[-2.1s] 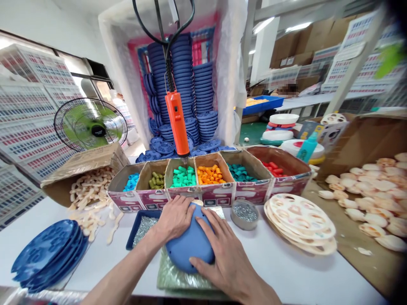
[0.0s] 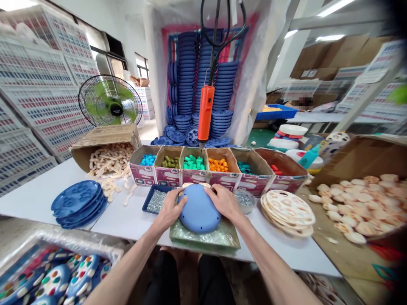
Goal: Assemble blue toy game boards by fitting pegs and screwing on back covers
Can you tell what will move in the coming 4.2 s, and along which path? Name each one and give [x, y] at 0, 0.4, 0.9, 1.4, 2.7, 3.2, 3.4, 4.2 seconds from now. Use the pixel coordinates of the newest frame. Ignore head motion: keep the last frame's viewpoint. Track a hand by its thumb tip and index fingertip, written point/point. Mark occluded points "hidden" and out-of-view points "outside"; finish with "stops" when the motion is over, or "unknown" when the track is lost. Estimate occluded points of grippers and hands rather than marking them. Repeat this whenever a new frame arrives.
left hand: [186, 198]/[185, 190] [186, 195]/[186, 188] [188, 186]/[186, 193] [189, 190]/[186, 189] [156, 204]/[158, 207] [159, 204]/[157, 205] [161, 204]/[158, 205] [164, 194]/[167, 195]
right hand: [207, 187]/[211, 196] [210, 188]/[210, 193] [208, 187]/[209, 193] [208, 188]/[209, 192] [242, 200]/[243, 193] [245, 202]/[246, 196] [244, 201]/[247, 196] [214, 183]/[213, 189]

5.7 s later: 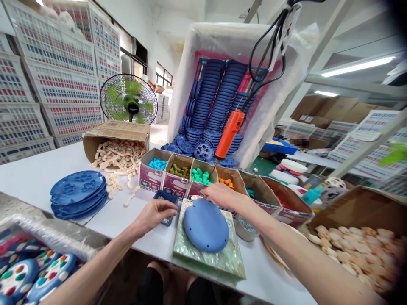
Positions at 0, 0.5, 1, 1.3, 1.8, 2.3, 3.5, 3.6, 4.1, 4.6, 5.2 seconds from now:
left hand: [177, 212]/[179, 212] [176, 214]/[177, 214] [182, 209]/[184, 211] [194, 206]/[196, 205] [196, 207]/[196, 204] [164, 211]/[166, 214] [161, 204]/[161, 208] [160, 204]/[162, 207] [166, 203]/[168, 206] [189, 229]/[188, 229] [192, 230]/[192, 231]
right hand: [209, 198]/[209, 200] [208, 197]/[208, 201] [212, 197]/[212, 200] [221, 207]/[221, 210] [229, 214]/[225, 215] [221, 213]/[220, 214] [243, 222]/[246, 223] [244, 222]/[246, 223] [251, 216]/[248, 219] [228, 239]/[230, 243] [227, 234]/[230, 240]

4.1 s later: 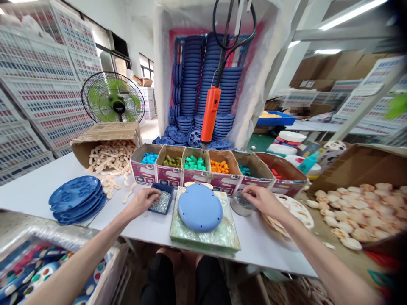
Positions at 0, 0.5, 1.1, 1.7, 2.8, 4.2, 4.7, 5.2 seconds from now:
left hand: [159, 195]/[163, 197] [179, 215]/[179, 215] [184, 216]/[184, 216] [160, 200]/[162, 202] [160, 204]/[162, 202] [169, 206]/[172, 202] [169, 206]/[172, 202] [206, 227]/[205, 198]
right hand: [244, 194]/[242, 197] [218, 218]/[221, 221] [218, 214]/[222, 219] [247, 198]/[242, 201] [208, 227]/[207, 229] [198, 224]/[204, 228] [199, 226]/[202, 224] [215, 164]/[226, 149]

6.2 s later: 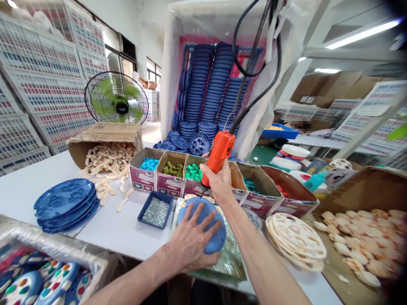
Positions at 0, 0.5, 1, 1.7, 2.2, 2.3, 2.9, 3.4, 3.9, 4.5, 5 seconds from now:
blue round toy game board with back cover: [202, 225] [203, 225] [202, 226] [200, 225] [198, 227] [199, 226] [201, 225] [203, 227] [203, 227] [200, 226] [196, 231]
orange electric screwdriver: [218, 158] [229, 154] [244, 171] [212, 162] [198, 167] [210, 165] [263, 199] [265, 204] [260, 203] [231, 212] [204, 188]
left hand: [221, 256]/[223, 223] [222, 256]/[223, 224] [222, 257]/[227, 230] [223, 257]/[226, 237] [222, 256]/[222, 240] [220, 257]/[224, 236] [212, 259]/[219, 226] [214, 263]/[218, 230] [213, 271]/[218, 229] [211, 261]/[213, 234] [212, 262]/[218, 248]
right hand: [202, 165]/[207, 156] [211, 162]/[218, 155] [222, 177]/[230, 169] [192, 171]/[199, 163] [183, 177]/[189, 168] [194, 173]/[200, 165] [232, 208]/[239, 198] [224, 214]/[234, 201] [219, 216]/[227, 203] [202, 227]/[206, 223] [182, 197]/[192, 180]

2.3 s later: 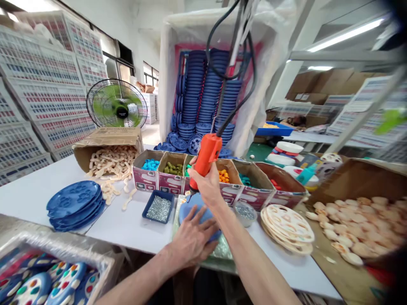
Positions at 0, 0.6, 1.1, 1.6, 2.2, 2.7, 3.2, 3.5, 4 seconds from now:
orange electric screwdriver: [205, 160] [249, 187] [247, 188] [243, 187] [222, 197] [199, 178] [194, 186] [193, 187] [237, 140]
left hand: [218, 243]/[221, 225] [211, 245]/[217, 216] [212, 248]/[215, 220] [212, 255]/[216, 218] [210, 247]/[212, 223] [211, 248]/[216, 235] [208, 251]/[214, 246] [210, 248]/[214, 243] [205, 236]/[201, 210]
right hand: [191, 168]/[197, 161] [225, 196]/[231, 188] [216, 200]/[225, 189] [213, 202]/[219, 191] [200, 213]/[203, 209] [181, 188]/[189, 174] [175, 196]/[181, 193] [174, 200]/[177, 193] [224, 151]/[234, 136]

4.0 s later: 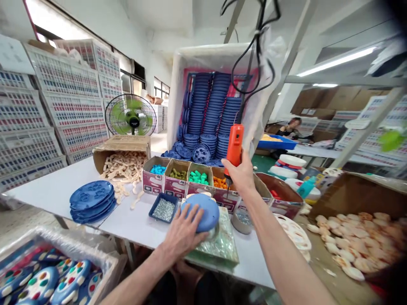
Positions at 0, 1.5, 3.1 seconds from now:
blue round toy game board with back cover: [200, 213] [152, 247] outside
orange electric screwdriver: [234, 150] [217, 147] [217, 147]
right hand: [224, 159]/[233, 147] [163, 230]/[160, 225] [116, 295]/outside

